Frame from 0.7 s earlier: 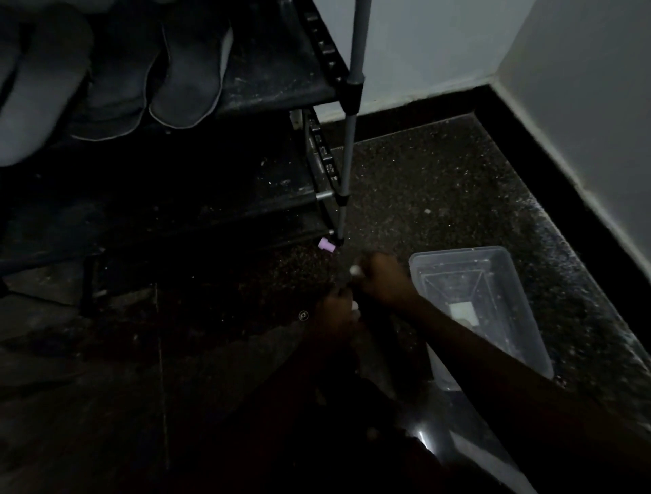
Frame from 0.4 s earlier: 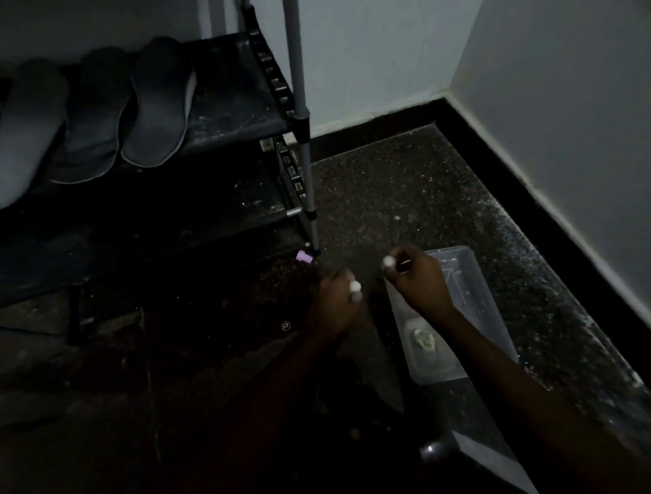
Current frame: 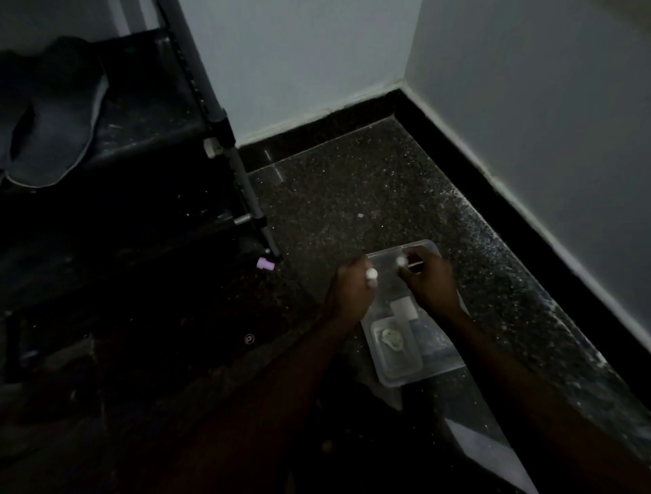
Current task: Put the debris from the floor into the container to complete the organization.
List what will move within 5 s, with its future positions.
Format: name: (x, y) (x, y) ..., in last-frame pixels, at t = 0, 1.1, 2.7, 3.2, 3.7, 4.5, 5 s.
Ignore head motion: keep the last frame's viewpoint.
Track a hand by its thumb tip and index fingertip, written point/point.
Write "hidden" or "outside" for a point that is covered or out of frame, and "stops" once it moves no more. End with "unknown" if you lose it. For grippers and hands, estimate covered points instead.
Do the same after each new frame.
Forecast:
small purple plastic cap: (265, 264) (265, 264) hidden (285, 296) (342, 285) (406, 283) (405, 284)
small metal ring: (249, 338) (249, 338) (249, 338) (252, 335) (283, 325) (387, 289) hidden
left hand: (372, 275)/(369, 271) (353, 290)/(354, 273) unknown
right hand: (397, 265)/(402, 259) (393, 283)/(394, 260) (269, 286)/(267, 278) (280, 297)/(282, 301) (339, 286)/(344, 286) (402, 280)/(408, 286) (402, 280)/(407, 288)

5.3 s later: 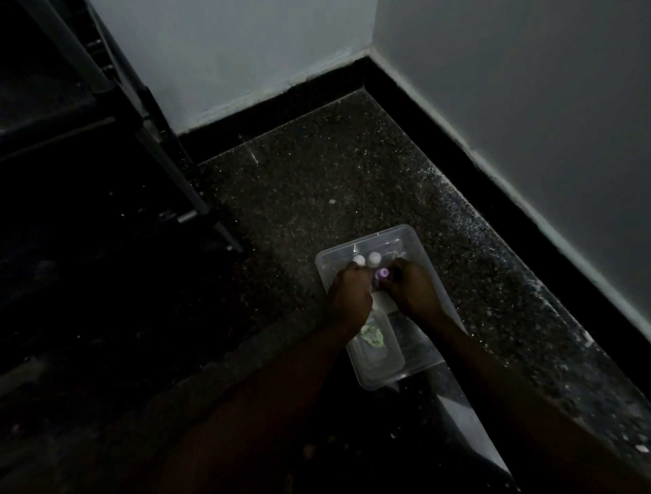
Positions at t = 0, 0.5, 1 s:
left hand: (360, 283)/(364, 276) (359, 287)/(359, 275) (301, 287)/(293, 263)
right hand: (377, 271)/(385, 279) (388, 283)/(398, 284) (319, 283)/(327, 253)

